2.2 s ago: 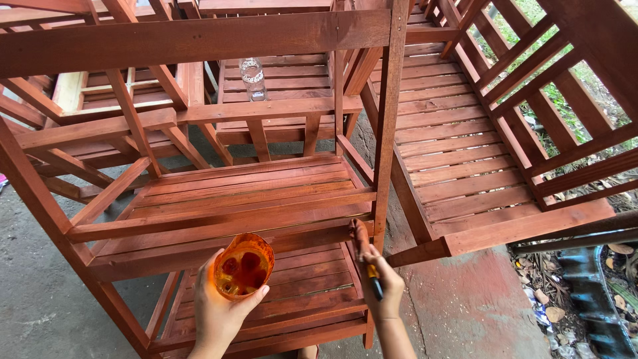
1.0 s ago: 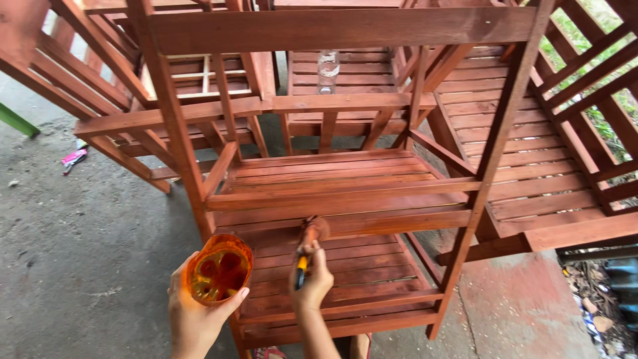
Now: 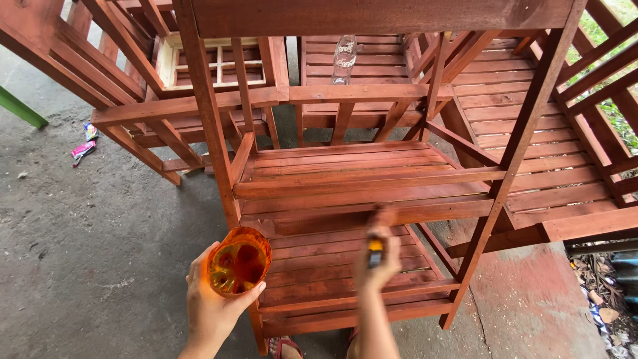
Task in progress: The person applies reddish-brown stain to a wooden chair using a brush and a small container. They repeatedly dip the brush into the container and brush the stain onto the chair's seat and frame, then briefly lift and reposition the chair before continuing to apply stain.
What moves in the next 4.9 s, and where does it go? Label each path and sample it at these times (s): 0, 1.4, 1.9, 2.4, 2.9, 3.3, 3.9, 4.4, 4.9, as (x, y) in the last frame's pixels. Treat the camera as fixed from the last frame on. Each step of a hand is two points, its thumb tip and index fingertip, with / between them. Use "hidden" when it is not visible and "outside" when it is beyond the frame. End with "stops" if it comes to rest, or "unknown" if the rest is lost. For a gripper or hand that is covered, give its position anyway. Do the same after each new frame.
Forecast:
orange plastic stain container: (238, 263) (236, 265) (226, 270) (154, 270) (176, 267) (192, 257) (206, 253) (195, 243) (178, 248)
paintbrush with yellow and black handle: (378, 236) (369, 243) (405, 226) (226, 254) (290, 228) (232, 260) (234, 253) (273, 214) (268, 224)
left hand: (261, 284)/(216, 246) (260, 287)/(213, 248) (251, 290)/(204, 253) (187, 285)/(124, 258) (203, 282)/(142, 254) (213, 276)/(161, 239) (227, 268)/(174, 233) (218, 260)/(162, 232) (204, 263)/(146, 241)
right hand: (384, 238)/(381, 237) (377, 239)/(370, 238) (400, 221)/(400, 224) (220, 258)/(227, 254) (281, 229)/(287, 229) (230, 272)/(228, 253) (226, 263)/(224, 242) (266, 219)/(272, 211) (260, 226)/(267, 209)

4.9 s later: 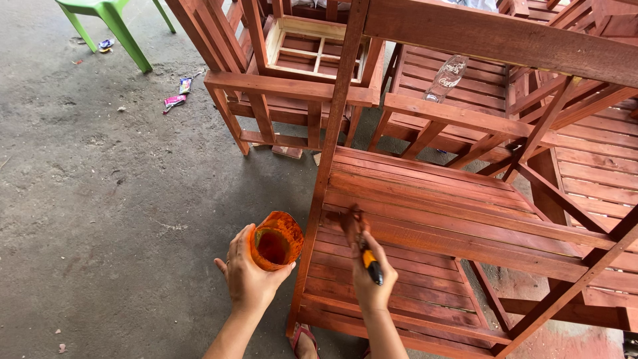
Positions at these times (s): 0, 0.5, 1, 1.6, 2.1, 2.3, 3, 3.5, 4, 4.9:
orange plastic stain container: (275, 241) (276, 244) (282, 248) (279, 250) (282, 251) (272, 251) (281, 251) (275, 247) (367, 258) (499, 287)
paintbrush with yellow and black handle: (363, 245) (343, 237) (356, 245) (348, 239) (353, 248) (377, 257) (479, 278) (315, 256) (473, 264) outside
left hand: (294, 264)/(251, 227) (294, 268)/(251, 228) (301, 271)/(259, 229) (296, 274)/(254, 234) (299, 276)/(258, 232) (291, 274)/(248, 234) (300, 275)/(258, 233) (295, 272)/(251, 231) (386, 284)/(346, 238) (516, 314)/(479, 266)
right hand: (354, 244)/(365, 230) (340, 243)/(346, 229) (344, 244)/(350, 230) (344, 245)/(349, 230) (355, 256)/(354, 238) (366, 258)/(372, 245) (468, 273)/(476, 269) (313, 258)/(314, 246) (468, 268)/(474, 256) (623, 316)/(636, 309)

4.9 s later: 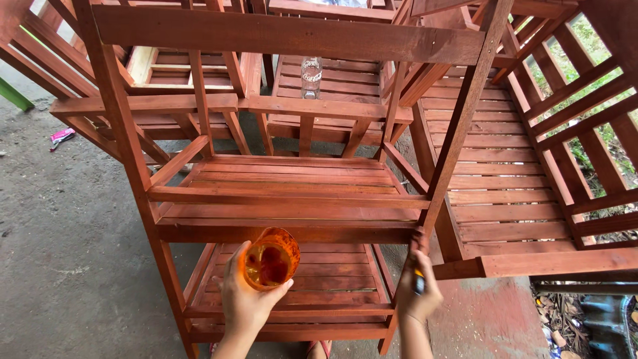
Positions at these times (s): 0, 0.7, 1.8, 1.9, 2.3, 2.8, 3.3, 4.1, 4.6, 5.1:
orange plastic stain container: (269, 259) (145, 274) (305, 249) (308, 248) (299, 247) (235, 236) (223, 230) (47, 263) (48, 247) (45, 231)
paintbrush with yellow and black handle: (418, 262) (192, 268) (457, 272) (410, 266) (441, 232) (302, 228) (402, 224) (136, 212) (165, 164) (166, 168)
left hand: (288, 281)/(246, 244) (172, 292)/(116, 261) (323, 272)/(282, 233) (328, 270)/(284, 230) (318, 270)/(274, 230) (259, 258)/(210, 221) (245, 252)/(198, 214) (85, 275)/(15, 259) (84, 263)/(9, 238) (84, 248)/(8, 221)
right hand: (408, 260)/(414, 252) (195, 272)/(189, 253) (442, 270)/(450, 260) (413, 268)/(418, 254) (429, 232)/(437, 222) (298, 234)/(301, 220) (390, 224)/(397, 213) (126, 221)/(124, 204) (160, 157)/(172, 161) (162, 161)/(175, 170)

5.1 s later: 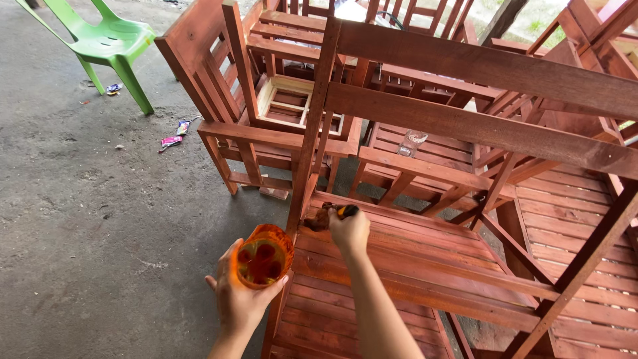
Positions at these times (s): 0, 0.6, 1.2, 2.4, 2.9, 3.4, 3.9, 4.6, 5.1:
orange plastic stain container: (262, 257) (350, 261) (474, 285) (537, 287) (523, 280) (529, 279) (515, 283) (457, 275) (415, 270)
paintbrush with yellow and black handle: (332, 214) (467, 256) (553, 298) outside outside (623, 249) (571, 307) (513, 289) (500, 266)
left hand: (286, 278)/(240, 243) (370, 285)/(331, 243) (490, 312)/(453, 264) (553, 317)/(518, 264) (540, 308)/(502, 255) (545, 307)/(509, 256) (531, 313)/(496, 261) (471, 306)/(438, 252) (430, 301)/(395, 244)
right hand: (332, 208)/(337, 217) (467, 252)/(476, 253) (560, 307)/(554, 296) (635, 238)/(621, 228) outside (627, 269)/(611, 258) (574, 323)/(566, 313) (510, 294)/(510, 279) (507, 264)/(501, 252)

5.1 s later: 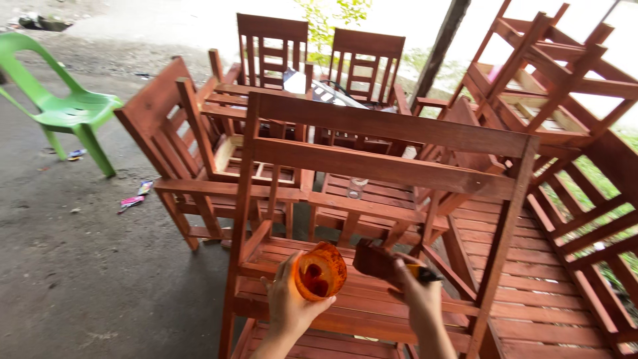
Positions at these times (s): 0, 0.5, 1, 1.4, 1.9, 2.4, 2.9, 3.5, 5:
orange plastic stain container: (319, 271) (302, 268) (308, 268) (311, 266) (310, 230) (341, 217) (391, 241) (326, 247) (267, 238)
paintbrush with yellow and black handle: (396, 266) (366, 255) (335, 268) (340, 265) (368, 223) (406, 177) (542, 207) (419, 187) (389, 184)
left hand: (333, 297)/(301, 251) (316, 292)/(284, 247) (323, 288)/(289, 244) (323, 282)/(297, 245) (328, 251)/(293, 216) (356, 238)/(324, 205) (409, 262)/(369, 224) (341, 269)/(308, 234) (284, 258)/(247, 223)
right hand: (399, 262)/(397, 255) (361, 260)/(364, 245) (331, 282)/(326, 260) (333, 279)/(327, 255) (366, 225)/(367, 212) (402, 180)/(409, 172) (533, 202)/(543, 198) (409, 191)/(412, 181) (380, 184)/(381, 179)

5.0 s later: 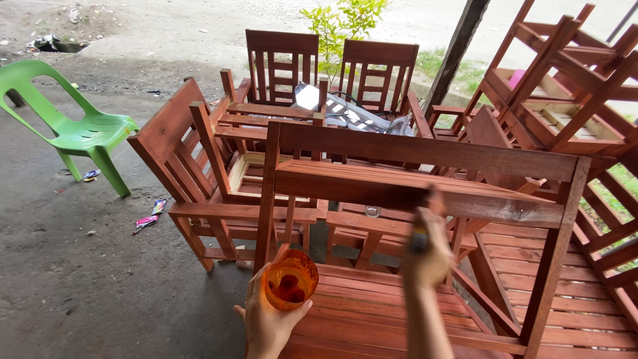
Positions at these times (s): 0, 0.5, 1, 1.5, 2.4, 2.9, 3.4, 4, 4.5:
orange plastic stain container: (290, 280) (240, 258) (303, 207) (371, 220) (391, 237) (393, 254) (395, 255) (363, 215) (387, 222)
paintbrush with yellow and black handle: (425, 219) (273, 188) (389, 199) (560, 228) (475, 235) (476, 269) (441, 264) (459, 176) (526, 182)
left hand: (309, 303)/(267, 263) (265, 274)/(216, 248) (329, 221)/(286, 196) (395, 237)/(354, 207) (408, 261)/(373, 221) (411, 283)/(384, 229) (397, 280)/(386, 232) (379, 238)/(341, 200) (402, 247)/(367, 204)
right hand: (414, 220)/(415, 214) (268, 195)/(269, 183) (385, 203)/(387, 193) (552, 226)/(560, 219) (471, 237)/(473, 223) (483, 281)/(463, 252) (442, 278)/(421, 254) (463, 178)/(462, 166) (523, 180)/(530, 173)

